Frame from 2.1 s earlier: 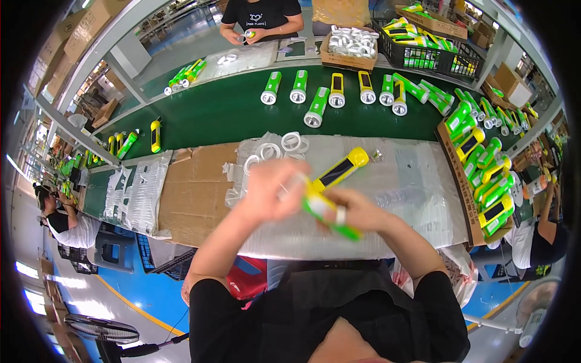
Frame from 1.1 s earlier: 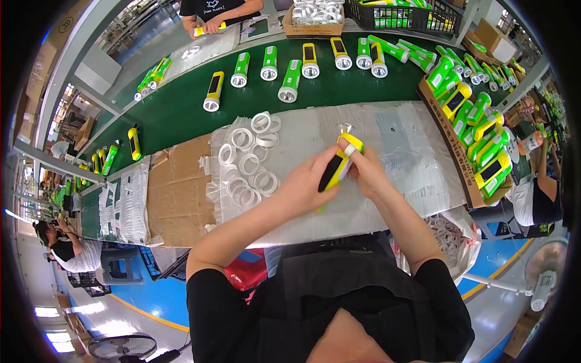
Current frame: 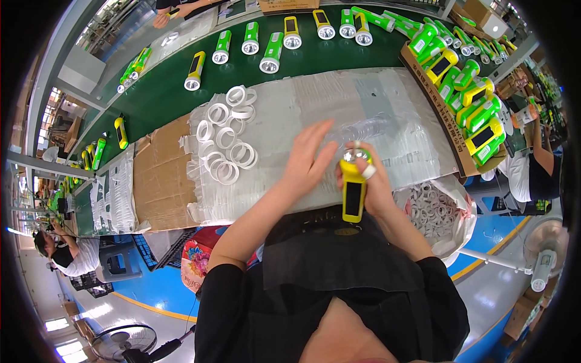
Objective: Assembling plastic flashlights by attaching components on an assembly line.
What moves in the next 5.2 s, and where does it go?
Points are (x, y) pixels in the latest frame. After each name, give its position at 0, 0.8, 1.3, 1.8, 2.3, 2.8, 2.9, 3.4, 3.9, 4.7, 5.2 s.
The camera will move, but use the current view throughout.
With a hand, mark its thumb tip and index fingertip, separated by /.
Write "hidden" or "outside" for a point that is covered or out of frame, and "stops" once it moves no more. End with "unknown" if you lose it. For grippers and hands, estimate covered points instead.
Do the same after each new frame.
yellow and green flashlight: (354, 184) (339, 188) (311, 192) (300, 157) (297, 160) (301, 155) (304, 155) (308, 156) (313, 158) stops
white plastic ring: hidden hidden hidden hidden (275, 135) (297, 131) (305, 128) (311, 130) (322, 130) stops
left hand: (336, 153)/(334, 126) (323, 172)/(336, 150) (302, 170)/(313, 148) (242, 167)/(258, 138) (285, 162)/(279, 137) (301, 162)/(295, 131) (311, 160)/(302, 129) (322, 156)/(311, 131) (330, 155)/(320, 133) (328, 150)/(319, 130) (330, 146)/(319, 127)
right hand: (355, 159)/(346, 145) (329, 170)/(320, 155) (308, 169)/(293, 150) (289, 145)/(280, 128) (283, 149)/(274, 130) (308, 145)/(305, 116) (317, 141)/(311, 113) (326, 146)/(322, 123) (329, 150)/(328, 121) (315, 146)/(329, 115) (319, 152)/(321, 111)

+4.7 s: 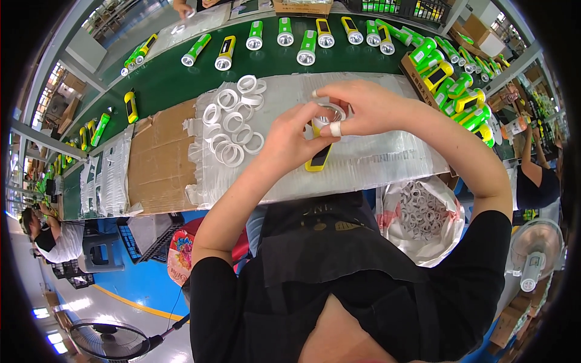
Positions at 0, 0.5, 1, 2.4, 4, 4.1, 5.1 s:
yellow and green flashlight: (321, 143) (323, 145) (321, 143) (308, 171) (192, 60) stops
yellow and green flashlight: (131, 107) (131, 107) (131, 107) (131, 107) (131, 107) (131, 107) (322, 140)
white plastic ring: (329, 115) (331, 115) (326, 112) (300, 145) hidden hidden hidden
left hand: (335, 137)/(329, 117) (336, 134)/(329, 114) (331, 132)/(328, 110) (324, 158)/(319, 133) (188, 63)/(175, 64) (190, 64)/(176, 63) (301, 159)/(291, 123)
right hand: (325, 130)/(338, 105) (329, 135)/(331, 101) (325, 125)/(333, 100) (309, 201)/(298, 190) (287, 146)/(287, 140) (288, 146)/(289, 140) (326, 114)/(319, 104)

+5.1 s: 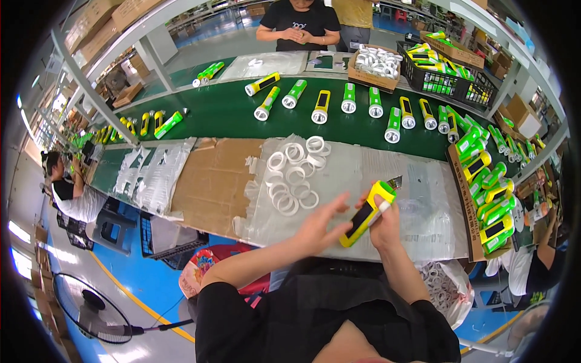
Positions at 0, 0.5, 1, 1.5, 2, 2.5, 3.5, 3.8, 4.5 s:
yellow and green flashlight: (368, 214) (359, 254) (356, 261) (389, 256) (367, 253) (357, 251) (353, 213) (354, 212) (366, 215)
white plastic ring: hidden hidden hidden hidden hidden hidden (353, 190) (354, 191) (377, 200)
left hand: (345, 226)/(345, 193) (358, 207)/(369, 210) (376, 238)/(389, 230) (378, 218)/(384, 198) (371, 234)/(385, 219) (356, 231)/(371, 220) (353, 210)/(356, 192) (353, 214)/(358, 194) (378, 219)/(378, 199)
right hand: (378, 193)/(373, 182) (355, 259)/(343, 238) (368, 236)/(366, 219) (410, 233)/(401, 222) (373, 235)/(367, 219) (359, 232)/(352, 209) (352, 202)/(351, 184) (355, 200)/(356, 175) (385, 213)/(382, 198)

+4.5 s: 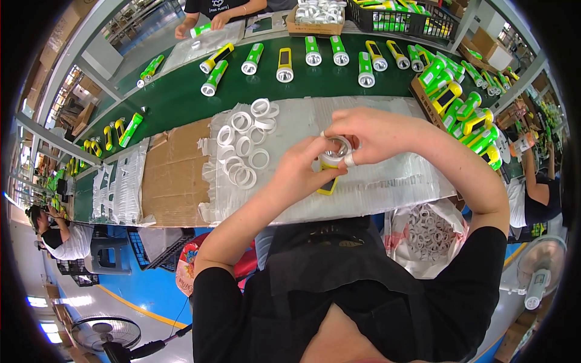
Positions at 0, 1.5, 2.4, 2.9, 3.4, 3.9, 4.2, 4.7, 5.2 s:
yellow and green flashlight: (330, 168) (288, 157) (259, 77) stops
green and yellow flashlight: (131, 130) (131, 130) (131, 130) (137, 116) (155, 87) (301, 128) (327, 145) (349, 198) (349, 209)
yellow and green flashlight: (121, 130) (121, 130) (121, 130) (123, 127) (154, 85) (293, 116) (298, 127) stops
white plastic ring: (335, 150) (257, 138) hidden hidden hidden hidden hidden hidden hidden
left hand: (342, 171)/(337, 148) (262, 137)/(263, 119) (142, 136)/(125, 123) (141, 131)/(131, 133) (167, 110)/(165, 116) (301, 156)/(288, 148) (300, 157)/(286, 135) (350, 144)/(363, 144) (341, 217)/(356, 173)
right hand: (347, 162)/(341, 146) (292, 180)/(291, 158) (336, 156)/(338, 150) (331, 163)/(334, 154) (322, 146)/(317, 147) (311, 118)/(307, 107) (319, 136)/(316, 123) (338, 187)/(313, 182) (325, 192)/(318, 177)

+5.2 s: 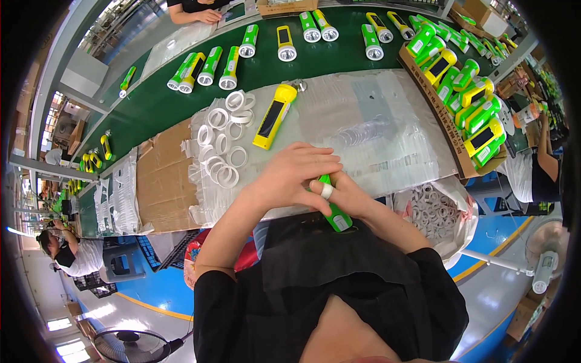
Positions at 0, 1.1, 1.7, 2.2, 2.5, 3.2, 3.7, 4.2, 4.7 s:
green and yellow flashlight: (330, 204) (345, 196) (322, 204) (303, 161) (301, 156) (304, 157) (309, 161) (310, 161) (314, 160)
white plastic ring: hidden hidden hidden hidden hidden (291, 134) (318, 134) (319, 134) (325, 125)
left hand: (325, 211)/(337, 162) (327, 174)/(342, 156) (310, 182)/(325, 166) (248, 155)/(250, 129) (238, 162)/(251, 146) (291, 159)/(292, 132) (322, 158)/(316, 129) (327, 156)/(314, 131) (330, 150)/(318, 127)
right hand: (308, 184)/(302, 166) (336, 173)/(327, 160) (317, 182)/(307, 172) (301, 146)/(295, 127) (296, 145)/(293, 124) (299, 145)/(295, 114) (326, 147)/(313, 116) (332, 150)/(323, 126) (329, 139)/(344, 115)

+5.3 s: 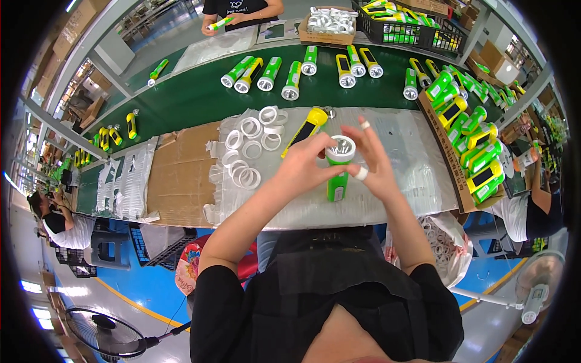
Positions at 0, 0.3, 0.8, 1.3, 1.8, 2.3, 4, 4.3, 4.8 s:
green and yellow flashlight: (339, 170) (340, 169) (312, 197) (218, 86) (229, 85) stops
yellow and green flashlight: (304, 132) (304, 132) (304, 132) (304, 132) (313, 126) (341, 172) (359, 205) (337, 180) (333, 168)
white plastic ring: (340, 149) (344, 152) (298, 199) hidden hidden hidden hidden hidden hidden
left hand: (345, 169)/(333, 146) (344, 171)/(339, 148) (316, 192)/(321, 174) (215, 94)/(206, 92) (313, 148)/(318, 123) (319, 123)/(329, 124) (344, 190)/(357, 176) (325, 163)/(325, 135) (304, 135)/(300, 111)
right hand: (350, 163)/(365, 115) (339, 167)/(357, 119) (325, 227)/(307, 212) (318, 132)/(324, 142) (321, 123)/(320, 132) (335, 164)/(328, 152) (345, 192)/(336, 176) (345, 170)/(334, 149) (344, 143)/(336, 127)

